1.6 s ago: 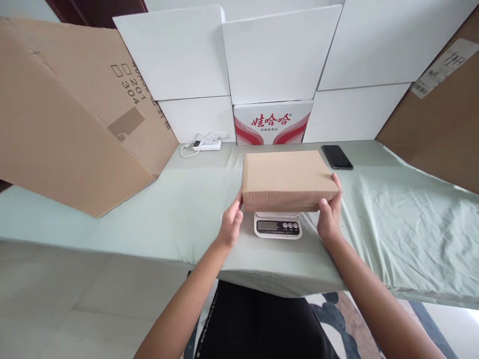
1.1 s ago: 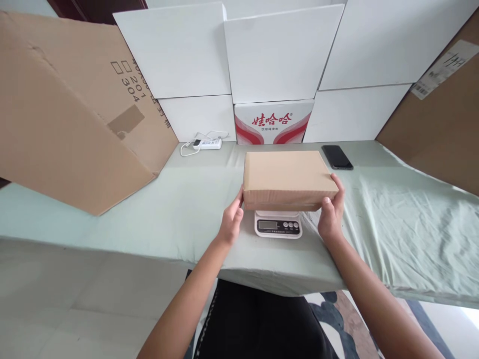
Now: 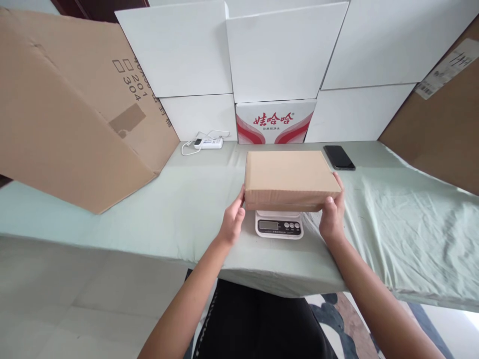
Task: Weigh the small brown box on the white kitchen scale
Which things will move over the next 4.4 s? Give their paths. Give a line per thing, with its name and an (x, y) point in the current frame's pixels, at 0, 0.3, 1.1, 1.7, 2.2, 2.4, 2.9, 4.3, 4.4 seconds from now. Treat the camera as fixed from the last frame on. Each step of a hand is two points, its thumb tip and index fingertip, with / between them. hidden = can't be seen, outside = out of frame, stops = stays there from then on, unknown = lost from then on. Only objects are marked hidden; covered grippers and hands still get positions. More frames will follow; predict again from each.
small brown cardboard box: (290, 178) (295, 149) (277, 157) (277, 157) (277, 157) (277, 157) (278, 157) (288, 178) (288, 178)
left hand: (241, 207)/(247, 186) (242, 176)/(248, 159) (246, 163)/(251, 160) (246, 164)/(252, 161) (240, 164)/(241, 161) (241, 164)/(242, 161) (247, 164)/(251, 161) (201, 191)/(210, 175) (203, 191)/(212, 175)
right hand: (327, 197)/(331, 174) (326, 172)/(338, 143) (299, 163)/(306, 147) (299, 162)/(305, 149) (304, 161)/(312, 149) (302, 163)/(310, 149) (298, 164)/(308, 146) (354, 191)/(361, 170) (353, 190)/(358, 170)

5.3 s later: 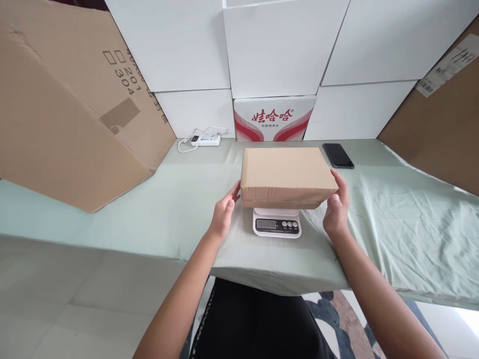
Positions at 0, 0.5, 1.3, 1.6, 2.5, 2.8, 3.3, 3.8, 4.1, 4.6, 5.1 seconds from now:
small brown cardboard box: (287, 177) (289, 173) (283, 147) (279, 153) (278, 156) (278, 156) (278, 156) (277, 155) (285, 150) (289, 176) (288, 178)
left hand: (232, 196)/(241, 180) (236, 196)/(245, 178) (247, 161)/(251, 155) (246, 162)/(250, 157) (243, 162)/(243, 157) (227, 158)/(228, 154) (233, 158)/(236, 156) (246, 164)/(251, 160) (249, 175)/(250, 160) (243, 207)/(244, 182) (243, 204)/(244, 182)
right hand: (331, 194)/(329, 171) (324, 193)/(331, 165) (304, 162)/(317, 140) (301, 162)/(311, 144) (302, 161)/(310, 147) (309, 161)/(318, 148) (307, 161)/(309, 151) (298, 163)/(302, 148) (308, 174)/(324, 148) (314, 200)/(333, 173) (315, 199)/(332, 172)

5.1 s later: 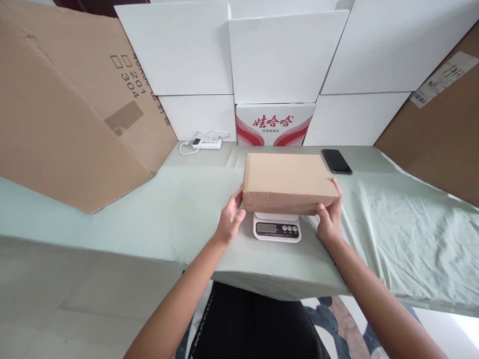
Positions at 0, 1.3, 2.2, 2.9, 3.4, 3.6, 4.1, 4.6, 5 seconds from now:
small brown cardboard box: (288, 182) (290, 167) (279, 159) stops
left hand: (244, 208)/(245, 186) (241, 204)/(246, 180) (239, 165)/(246, 159) (242, 162)/(248, 159) (242, 163)/(248, 160) (232, 164)/(238, 158) (230, 165)/(236, 157) (236, 166)/(242, 159) (238, 166)/(246, 159)
right hand: (315, 204)/(331, 178) (322, 190)/(334, 161) (296, 169)/(308, 152) (297, 172)/(308, 153) (297, 170)/(308, 153) (305, 168)/(315, 150) (304, 168)/(310, 153) (302, 170)/(308, 156) (301, 171)/(307, 155)

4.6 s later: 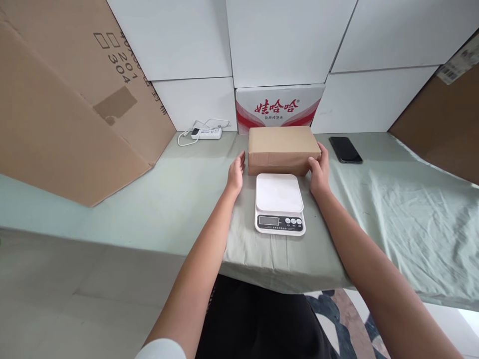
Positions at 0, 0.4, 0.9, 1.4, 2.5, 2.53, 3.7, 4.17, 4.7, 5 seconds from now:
small brown cardboard box: (283, 150) (283, 150) (283, 150) (282, 151) (295, 171) (295, 171) (295, 172) (295, 172) (299, 138) (287, 140)
left hand: (237, 157)/(244, 149) (239, 157)/(248, 149) (240, 155)/(250, 150) (241, 154)/(252, 152) (236, 193)/(247, 177) (236, 193)/(247, 177) (231, 190)/(237, 173) (239, 193)/(248, 176) (237, 157)/(248, 147) (245, 151)/(251, 150)
right hand: (308, 160)/(315, 144) (307, 161)/(314, 143) (303, 162)/(314, 143) (302, 160)/(311, 144) (325, 196)/(344, 167) (325, 195)/(343, 167) (352, 186)/(340, 174) (352, 193)/(335, 173) (345, 159)/(338, 137) (315, 153)/(316, 137)

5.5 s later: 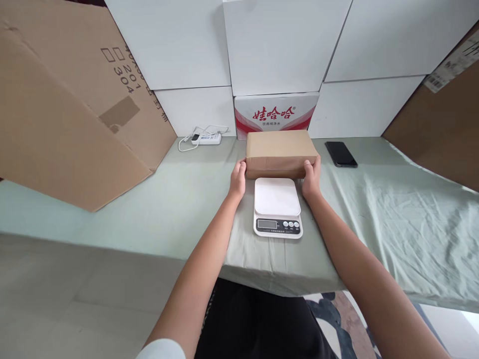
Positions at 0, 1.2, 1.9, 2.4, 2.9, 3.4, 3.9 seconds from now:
small brown cardboard box: (281, 154) (280, 156) (280, 156) (286, 147) (292, 171) (290, 176) (290, 177)
left hand: (243, 158)/(249, 158) (226, 156)/(234, 154) (239, 161)/(248, 161) (244, 163)/(249, 156) (241, 202)/(247, 182) (239, 203)/(245, 185) (237, 204)/(242, 184)
right hand: (305, 160)/(304, 152) (320, 159)/(320, 154) (310, 163)/(311, 154) (312, 164)/(315, 149) (312, 207)/(328, 182) (315, 206)/(328, 183) (318, 205)/(333, 181)

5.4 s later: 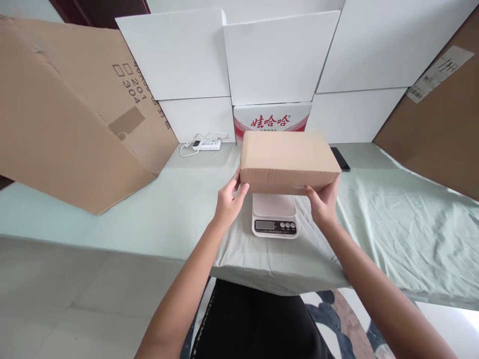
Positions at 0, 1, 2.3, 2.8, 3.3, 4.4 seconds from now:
small brown cardboard box: (288, 161) (274, 159) (274, 161) (274, 161) (275, 159) (285, 179)
left hand: (248, 182)/(244, 167) (249, 171)/(246, 161) (221, 159)/(216, 156) (240, 163)/(241, 161) (240, 161)/(250, 166) (232, 189)/(242, 184)
right hand: (303, 187)/(322, 162) (292, 169)/(304, 152) (314, 164)/(321, 157) (303, 166)/(305, 154) (298, 167)/(295, 156) (316, 203)/(331, 176)

